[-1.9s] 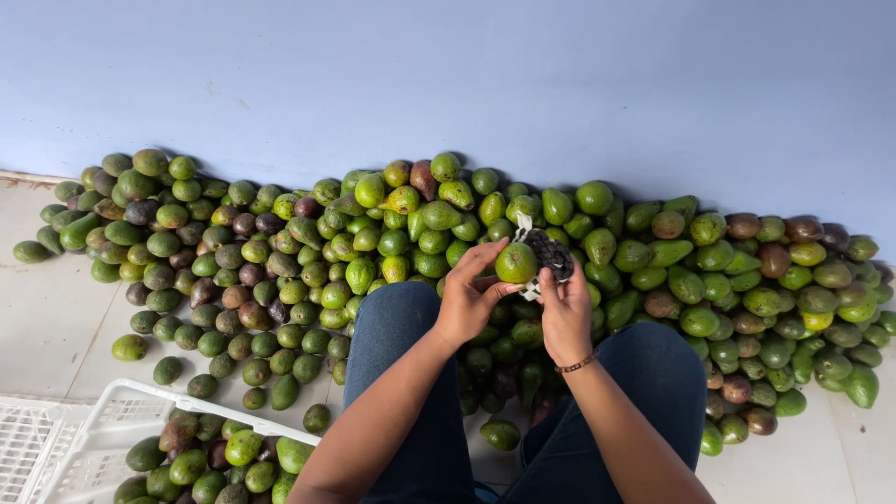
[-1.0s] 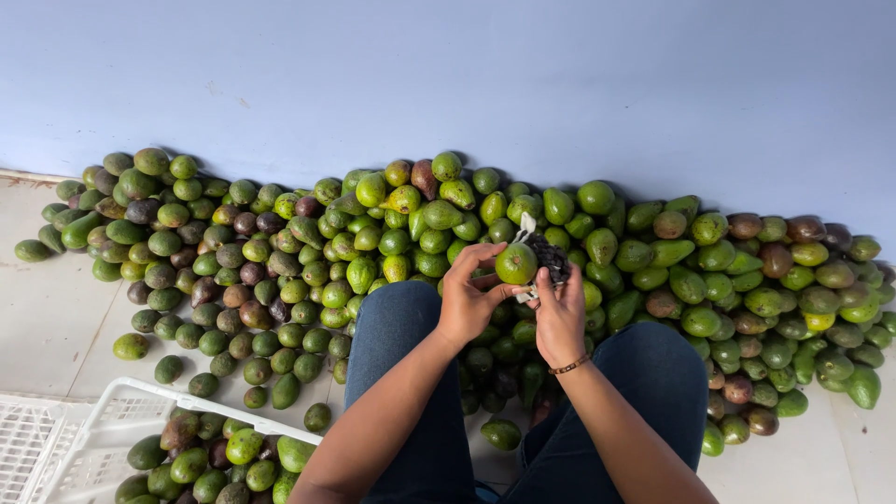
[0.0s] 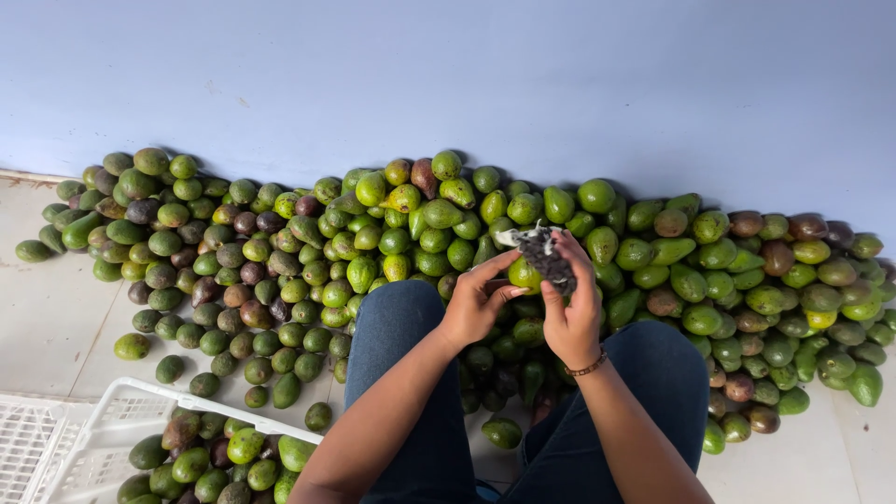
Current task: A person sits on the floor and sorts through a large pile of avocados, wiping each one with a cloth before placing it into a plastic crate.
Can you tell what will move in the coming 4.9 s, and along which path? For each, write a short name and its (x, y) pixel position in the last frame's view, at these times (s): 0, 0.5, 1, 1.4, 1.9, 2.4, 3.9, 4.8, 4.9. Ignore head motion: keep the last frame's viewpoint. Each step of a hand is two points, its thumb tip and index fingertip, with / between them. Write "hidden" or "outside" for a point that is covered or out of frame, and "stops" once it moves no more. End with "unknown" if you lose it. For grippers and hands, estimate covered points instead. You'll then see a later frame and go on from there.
left hand: (522, 288)/(520, 250) (528, 286)/(522, 244) (522, 289)/(514, 252) (519, 282)/(511, 242) (526, 286)/(511, 238) (514, 276)/(502, 234) (509, 279)/(497, 240) (514, 282)/(507, 245) (525, 288)/(508, 241)
right hand: (543, 274)/(555, 243) (559, 267)/(570, 248) (539, 282)/(541, 250) (553, 270)/(562, 246) (539, 277)/(560, 249) (538, 277)/(553, 265) (535, 279)/(558, 260) (546, 275)/(557, 265) (543, 277)/(559, 268)

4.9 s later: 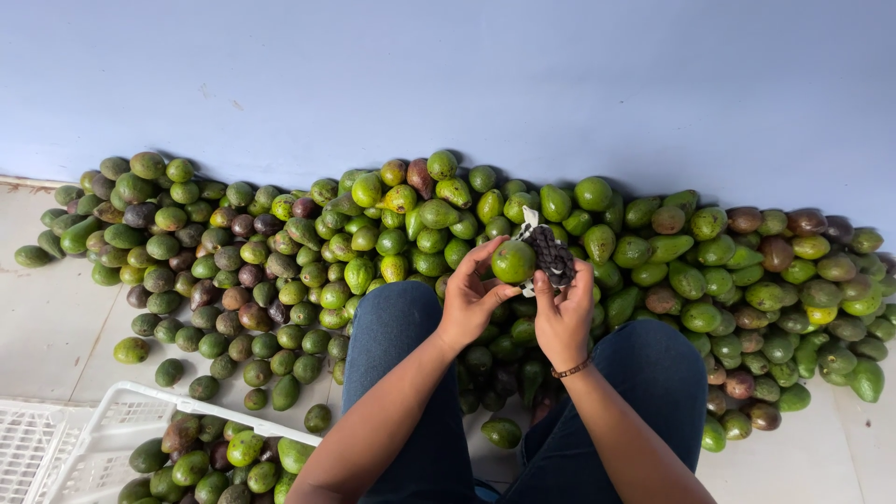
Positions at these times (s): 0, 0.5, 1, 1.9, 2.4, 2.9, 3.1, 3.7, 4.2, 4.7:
black and white checkered cloth: (549, 255) (522, 258) (547, 254) (548, 255) (545, 254) (545, 252) (528, 253) (545, 252) (531, 254) (515, 256)
left hand: (519, 285)/(501, 238) (514, 284)/(499, 242) (511, 279)/(498, 242) (511, 279)/(503, 243) (508, 278)/(499, 241) (505, 274)/(495, 234) (506, 278)/(498, 235) (503, 271)/(498, 238) (504, 277)/(501, 243) (508, 280)/(507, 252)
right hand: (537, 273)/(553, 264) (519, 282)/(532, 261) (543, 272)/(553, 263) (538, 272)/(556, 261) (532, 275)/(551, 261) (535, 270)/(551, 266) (520, 277)/(539, 263) (539, 268)/(553, 261) (526, 271)/(539, 246) (516, 281)/(518, 258)

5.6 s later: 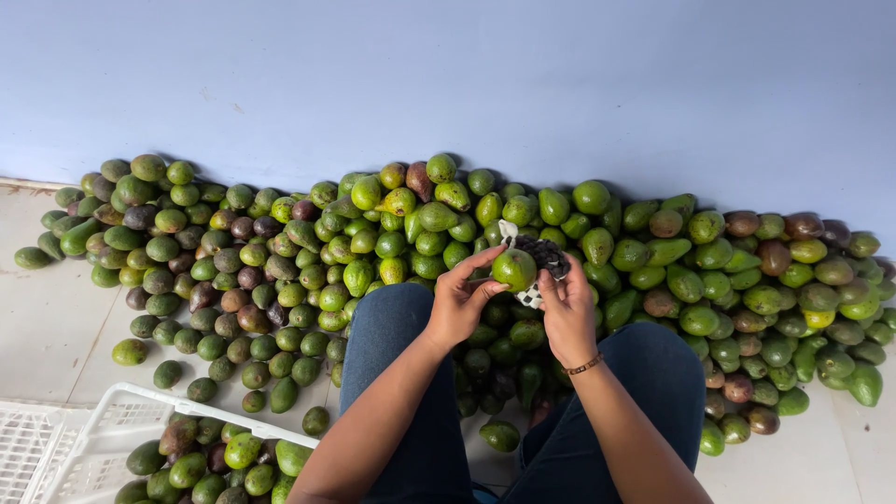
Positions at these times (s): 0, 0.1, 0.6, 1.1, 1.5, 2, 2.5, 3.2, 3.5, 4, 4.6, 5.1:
bright green avocado: (514, 270) (509, 267) (508, 264) (512, 271) (510, 274) (518, 269) (514, 273) (522, 276) (507, 264) (492, 254) stops
black and white checkered cloth: (543, 263) (535, 276) (542, 261) (536, 256) (529, 258) (549, 257) (531, 257) (548, 250) (528, 286) (514, 293) (527, 281) (532, 271)
left hand: (506, 282)/(502, 245) (504, 280)/(498, 245) (500, 277)/(494, 242) (508, 279)/(503, 246) (507, 280)/(501, 251) (523, 289)/(501, 245) (519, 289)/(505, 244) (520, 296)/(511, 245) (504, 284)/(489, 237) (497, 273)/(477, 233) (508, 274)/(477, 226) (477, 260)/(474, 225)
right hand: (541, 273)/(546, 255) (537, 275)/(540, 259) (543, 272)/(550, 261) (535, 274)/(549, 249) (527, 277)/(537, 250) (546, 271)/(556, 265) (530, 278)/(541, 252) (549, 272)/(558, 245) (528, 275)/(525, 259) (524, 280)/(521, 272) (524, 277)/(532, 264) (531, 278)/(551, 263)

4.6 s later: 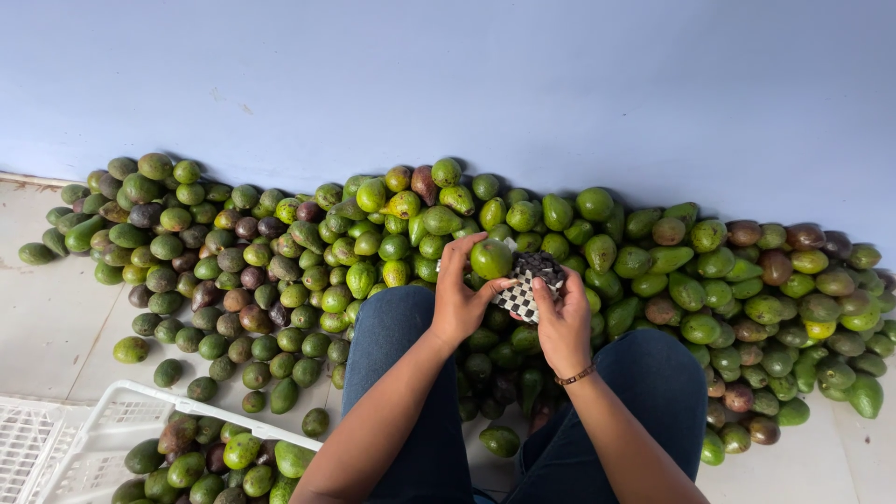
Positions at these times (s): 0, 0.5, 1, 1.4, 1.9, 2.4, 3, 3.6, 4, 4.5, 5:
bright green avocado: (491, 259) (494, 255) (494, 264) (513, 268) (506, 269) (506, 277) (498, 270) (495, 268) (491, 266) (472, 252) (339, 274)
black and white checkered cloth: (531, 284) (536, 275) (517, 272) (546, 260) (528, 266) (534, 267) (537, 268) (537, 263) (530, 269) (505, 289) (500, 298)
left hand: (512, 276)/(482, 229) (481, 262)/(479, 227) (500, 277)/(488, 242) (496, 269)/(499, 244) (512, 285)/(503, 247) (522, 302)/(503, 247) (515, 296)/(487, 244) (515, 294)/(483, 241) (508, 292)/(474, 240) (481, 282)/(448, 235) (339, 297)/(299, 271)
right hand: (528, 280)/(536, 267) (535, 281)/(555, 267) (513, 295)/(520, 283) (536, 280)/(556, 262) (518, 288)/(536, 273) (529, 285)/(545, 270) (526, 288)/(549, 267) (526, 288)/(552, 270) (517, 292)/(541, 270) (504, 295)/(522, 274) (517, 301)/(518, 281)

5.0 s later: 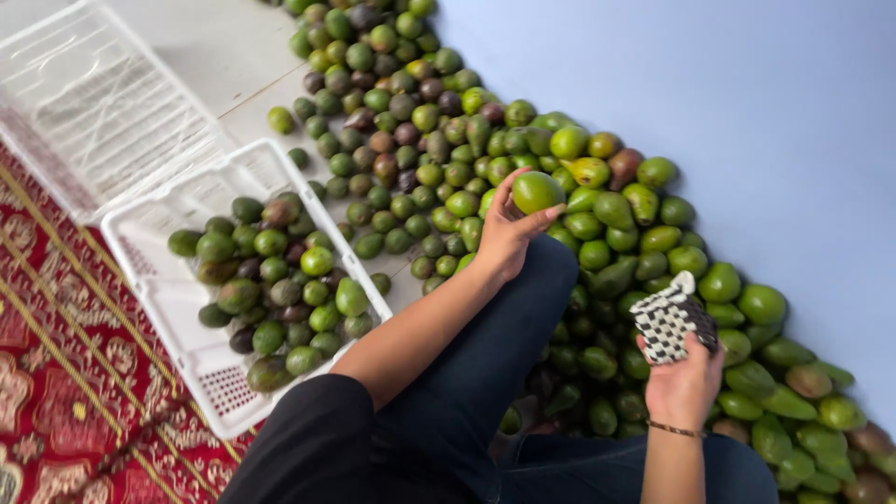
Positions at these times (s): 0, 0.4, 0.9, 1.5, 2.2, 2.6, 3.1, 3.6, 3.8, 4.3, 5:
bright green avocado: (538, 195) (350, 257) (195, 309) (372, 287) stops
black and white checkered cloth: (672, 322) (656, 325) (643, 336) (638, 339) (643, 332) (639, 327) (656, 315) (715, 323) (738, 334) (786, 362) (753, 344)
green avocado with purple-brown end: hidden hidden hidden hidden hidden hidden (466, 189) (578, 210) (667, 259) (721, 319) (709, 333)
left hand: (551, 218)/(530, 170) (382, 258)/(362, 242) (262, 293)/(240, 292) (276, 327)/(241, 322) (417, 252)/(417, 230) (471, 227)/(471, 190) (466, 207)/(465, 177) (569, 230)/(579, 178) (649, 278)/(673, 226) (715, 324)/(730, 288) (694, 319)/(724, 309)
right hand: (691, 338)/(702, 321) (675, 340)/(682, 322) (660, 348)/(665, 330) (656, 348)/(659, 334) (661, 346)/(652, 328) (659, 341)/(645, 322) (679, 330)/(662, 308) (735, 330)/(739, 326) (763, 341)/(768, 335) (804, 368)/(815, 360) (759, 358)/(805, 345)

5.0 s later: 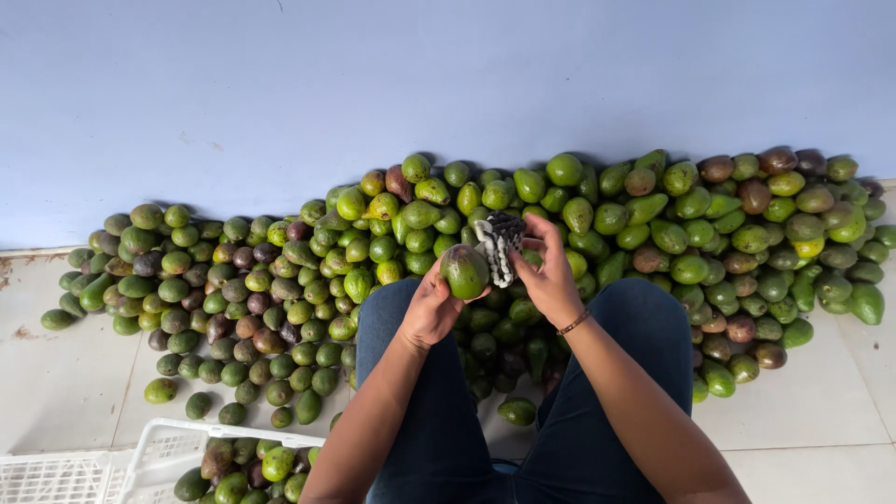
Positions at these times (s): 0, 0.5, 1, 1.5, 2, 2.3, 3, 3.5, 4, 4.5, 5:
black and white checkered cloth: (501, 246) (506, 255) (508, 261) (497, 264) (501, 267) (499, 269) (494, 254) (502, 253) (487, 254) (494, 247) (494, 250)
green avocado with purple-brown end: (465, 272) (478, 280) (456, 273) (466, 288) (462, 290) (464, 293) (463, 275) (458, 266) (465, 265) stops
left hand: (438, 278)/(464, 244) (457, 286)/(478, 250) (429, 279)/(460, 241) (440, 298)/(472, 262) (439, 306)/(466, 268) (443, 307)/(469, 268) (457, 287)/(466, 247) (448, 277)/(452, 244) (477, 283)/(461, 243) (478, 283)/(455, 243) (473, 277)/(451, 242)
right hand: (512, 251)/(524, 217) (511, 255)/(499, 222) (499, 266)/(515, 222) (501, 263)/(524, 210) (534, 236)/(514, 216) (529, 236)/(507, 233) (495, 255)/(496, 225) (500, 248)/(501, 233) (483, 265)/(493, 231) (493, 259)/(502, 228) (490, 256)/(499, 230)

